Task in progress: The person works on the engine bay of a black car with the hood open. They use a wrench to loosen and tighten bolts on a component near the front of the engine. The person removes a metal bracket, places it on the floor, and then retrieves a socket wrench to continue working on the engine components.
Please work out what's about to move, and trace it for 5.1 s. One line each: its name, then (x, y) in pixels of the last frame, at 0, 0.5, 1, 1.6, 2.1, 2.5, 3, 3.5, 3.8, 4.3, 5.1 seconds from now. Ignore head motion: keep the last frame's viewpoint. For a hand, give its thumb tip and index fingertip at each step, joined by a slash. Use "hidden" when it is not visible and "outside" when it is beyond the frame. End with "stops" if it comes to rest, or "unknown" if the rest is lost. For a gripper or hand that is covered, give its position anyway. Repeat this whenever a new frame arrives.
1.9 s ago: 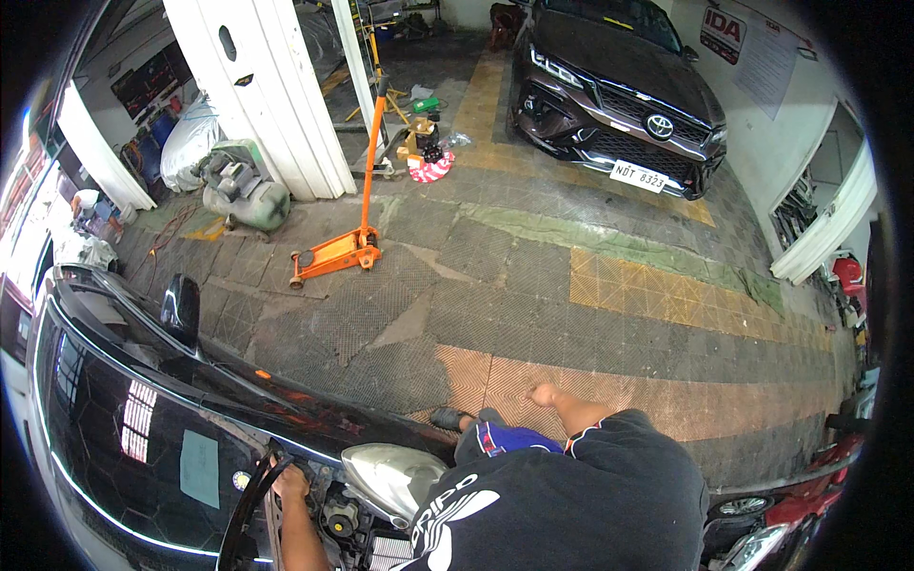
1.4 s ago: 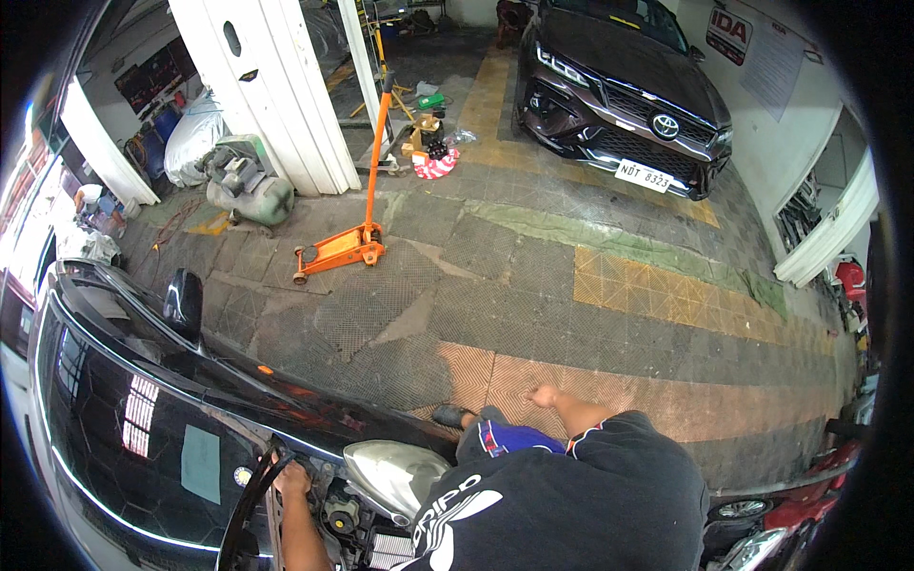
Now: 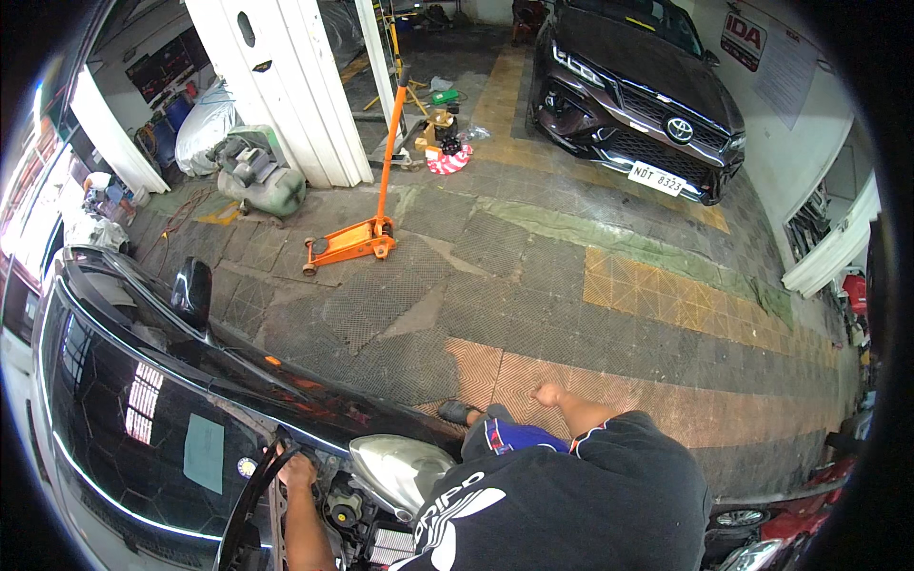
left hand: (318, 463)/(292, 448) (319, 465)/(295, 452) (304, 460)/(290, 448) (310, 466)/(293, 450) (318, 464)/(294, 449) (319, 466)/(293, 448) (305, 461)/(291, 446) (307, 461)/(309, 463) (335, 484)/(309, 474) (397, 517)/(373, 516) (290, 558)/(300, 565)
right hand: (527, 395)/(537, 391) (526, 396)/(534, 394) (527, 397)/(535, 395) (521, 399)/(531, 398) (521, 398)/(531, 396) (520, 399)/(528, 398) (519, 400)/(525, 401) (512, 394)/(516, 394) (478, 391)/(481, 391) (368, 505)/(380, 509) (304, 497)/(316, 501)

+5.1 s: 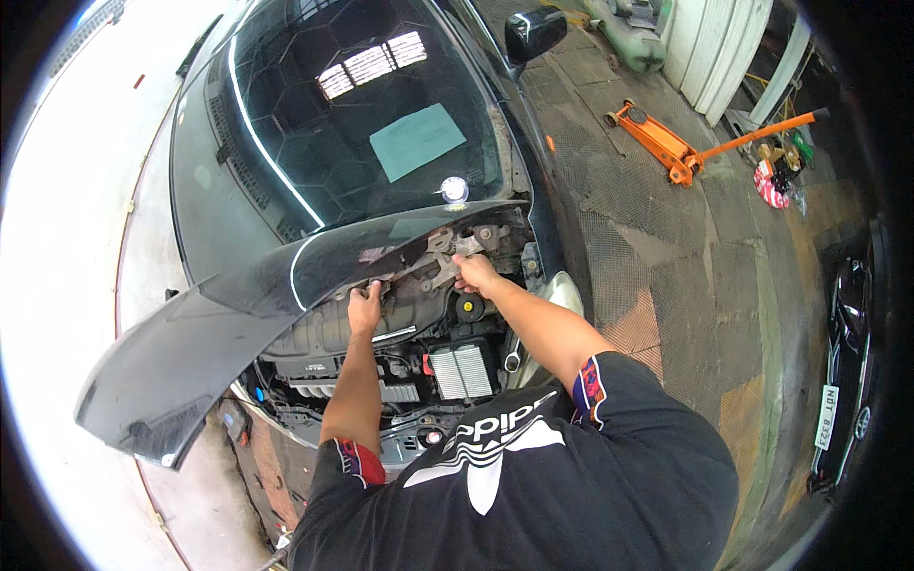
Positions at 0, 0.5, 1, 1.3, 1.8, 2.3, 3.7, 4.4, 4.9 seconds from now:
metal wiper linkage bracket: (440, 260) (445, 261) (450, 264) (448, 268) (454, 282) (454, 286) (458, 269) stops
left hand: (373, 284)/(369, 296) (382, 288)/(369, 288) (388, 301)/(376, 307) (390, 306)/(378, 312) (413, 333)/(398, 345) (425, 349)/(408, 360) (477, 306)/(440, 291) (477, 304)/(445, 295) (477, 304)/(446, 296)
right hand: (454, 258)/(456, 270) (453, 265)/(455, 280) (460, 271)/(466, 286) (461, 272)/(466, 287) (475, 276)/(480, 291) (473, 279)/(479, 292) (484, 290)/(482, 292) (482, 281)/(488, 291) (496, 292)/(493, 294)

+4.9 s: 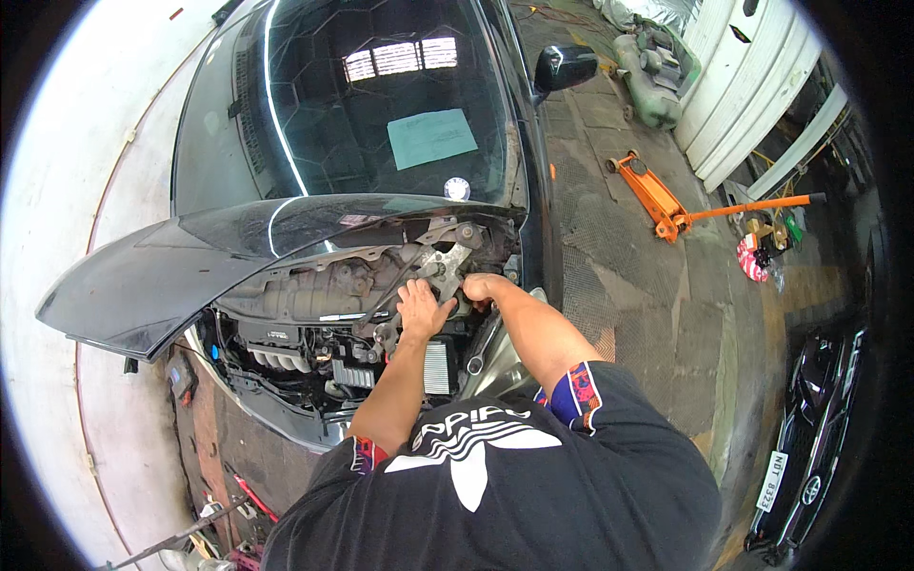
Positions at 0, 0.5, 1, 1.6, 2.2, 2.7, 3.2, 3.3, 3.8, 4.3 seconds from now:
metal wiper linkage bracket: (443, 268) (443, 270) (443, 266) (444, 267) (443, 269) (444, 270) (443, 269) (446, 269) (456, 273) (403, 379)
left hand: (452, 303)/(425, 289) (451, 306)/(424, 287) (449, 307)/(423, 270) (449, 303)/(417, 253) (448, 303)/(418, 254) (449, 302)/(418, 253) (448, 303)/(420, 253) (449, 305)/(424, 255) (450, 311)/(436, 269) (405, 415)/(390, 364)
right hand: (471, 297)/(467, 299) (468, 289)/(465, 286) (466, 291)/(471, 295) (467, 293)/(464, 294) (465, 297)/(466, 304) (470, 299)/(469, 302) (468, 302)/(466, 299) (467, 286)/(468, 275) (487, 248)/(485, 254) (547, 349)/(540, 350)

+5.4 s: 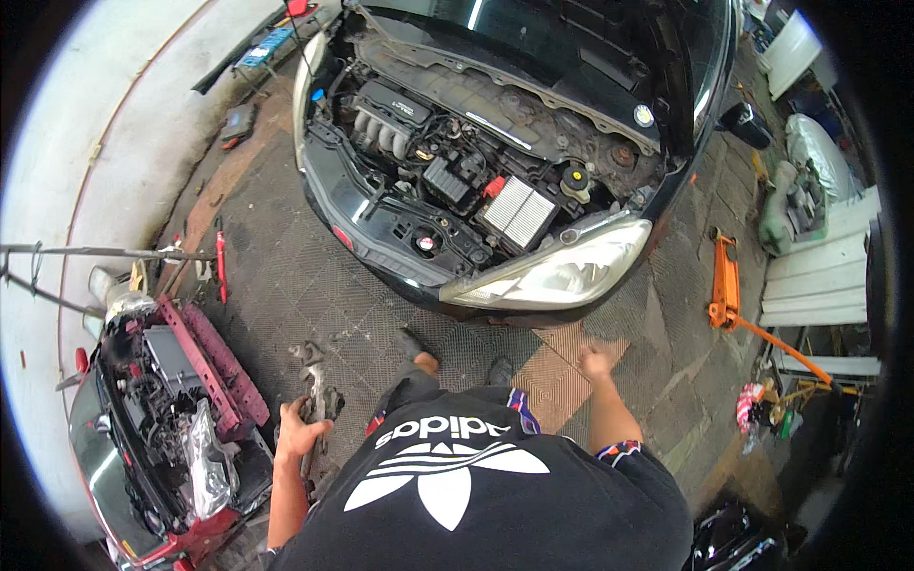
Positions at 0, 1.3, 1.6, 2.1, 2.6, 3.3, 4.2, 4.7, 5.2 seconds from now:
metal wiper linkage bracket: (316, 403) (173, 248) (163, 225) (172, 130) (194, 66) (235, 37) stops
left hand: (329, 426)/(302, 399) (176, 258)/(172, 258) (166, 231)/(163, 237) (171, 136)/(169, 138) (190, 73)/(190, 75) (235, 41)/(232, 40) (255, 29)/(260, 27) (276, 24)/(279, 23) (244, 74)/(246, 76)
right hand: (583, 350)/(585, 352) (303, 189)/(315, 190) (302, 146)/(311, 148) (289, 139)/(293, 144) (282, 69)/(285, 72) (248, 86)/(249, 90) (234, 91)/(234, 96) (193, 125)/(191, 132) (199, 129)/(197, 135)

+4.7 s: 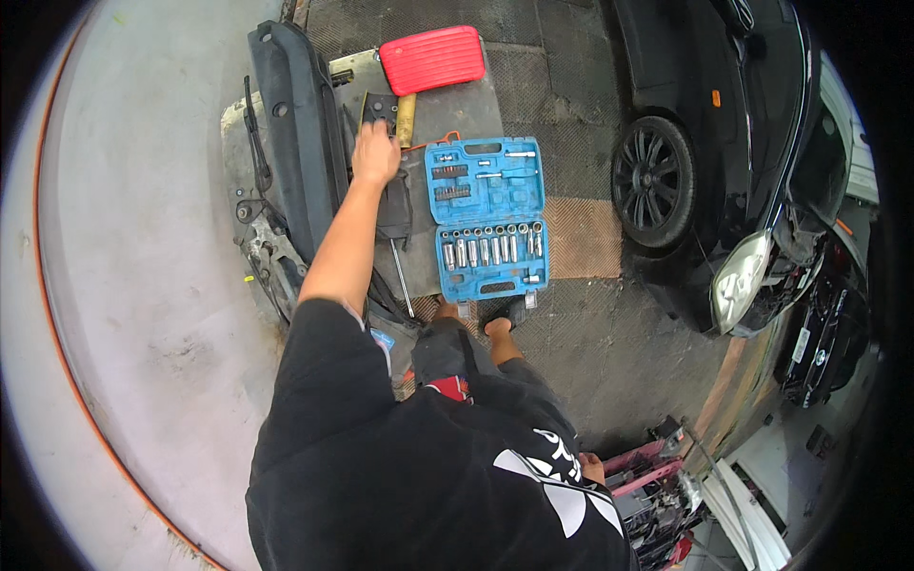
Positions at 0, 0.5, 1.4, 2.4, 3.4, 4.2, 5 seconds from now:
ratchet wrench: hidden hidden hidden hidden (812, 277) (811, 275) (789, 339)
plain chrome extension bar: (401, 278) (381, 256) hidden (767, 400) (786, 336) (803, 322) (810, 255)
left hand: (392, 135)/(381, 127) (401, 298)/(396, 293) (666, 364)/(667, 369) (764, 396)/(760, 390) (780, 353)/(777, 351) (798, 329)/(793, 334) (804, 254)/(802, 248)
right hand: (580, 453)/(579, 457) (589, 441)/(585, 445) (672, 406)/(673, 399) (762, 403)/(759, 403) (812, 276)/(811, 275) (812, 277)/(809, 274) (766, 383)/(763, 387)

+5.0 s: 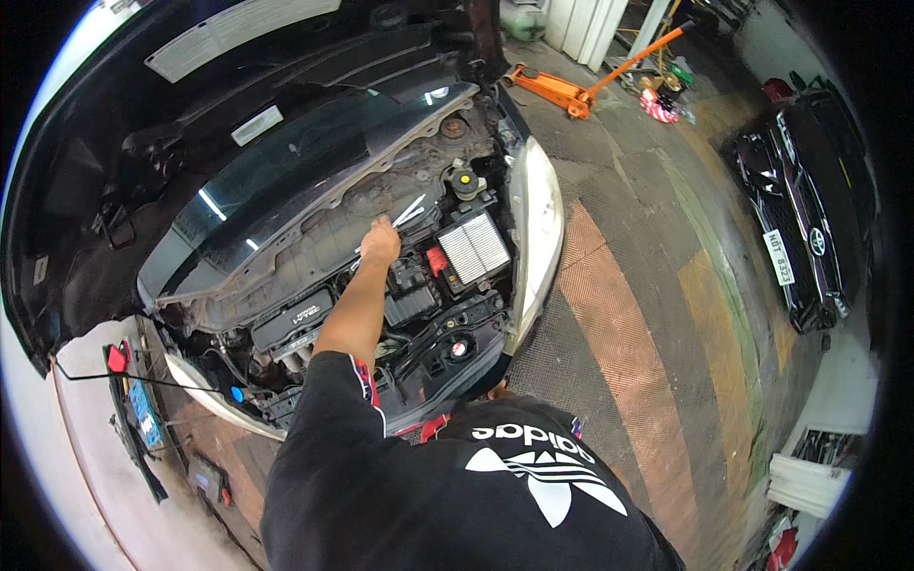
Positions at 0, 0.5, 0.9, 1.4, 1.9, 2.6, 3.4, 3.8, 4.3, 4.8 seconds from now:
ratchet wrench: (589, 361) (608, 439) (599, 430) (612, 442) (633, 334) (684, 279) (646, 271) (633, 266) (625, 277) (629, 279)
plain chrome extension bar: (406, 213) (398, 211) (394, 217) (462, 255) (563, 316) (620, 296) (582, 285) (442, 296) (421, 300) (402, 282)
chrome extension bar with socket: (404, 221) (404, 221) (404, 221) (397, 226) (594, 334) (672, 291) (599, 286) (568, 289) (545, 290) (557, 289)
left hand: (391, 230)/(386, 225) (390, 235)/(379, 222) (386, 239)/(378, 229) (398, 235)/(382, 232) (560, 341)/(548, 352) (638, 323)/(625, 333) (587, 307)/(569, 306) (431, 301)/(476, 300) (392, 302)/(419, 296) (420, 276)/(444, 293)
right hand: (601, 457)/(605, 463) (606, 441)/(605, 451) (598, 429)/(600, 437) (615, 436)/(607, 441) (643, 310)/(612, 317) (686, 255)/(663, 277) (648, 243)/(620, 264) (623, 276)/(606, 272) (609, 291)/(598, 278) (612, 293)/(603, 283)

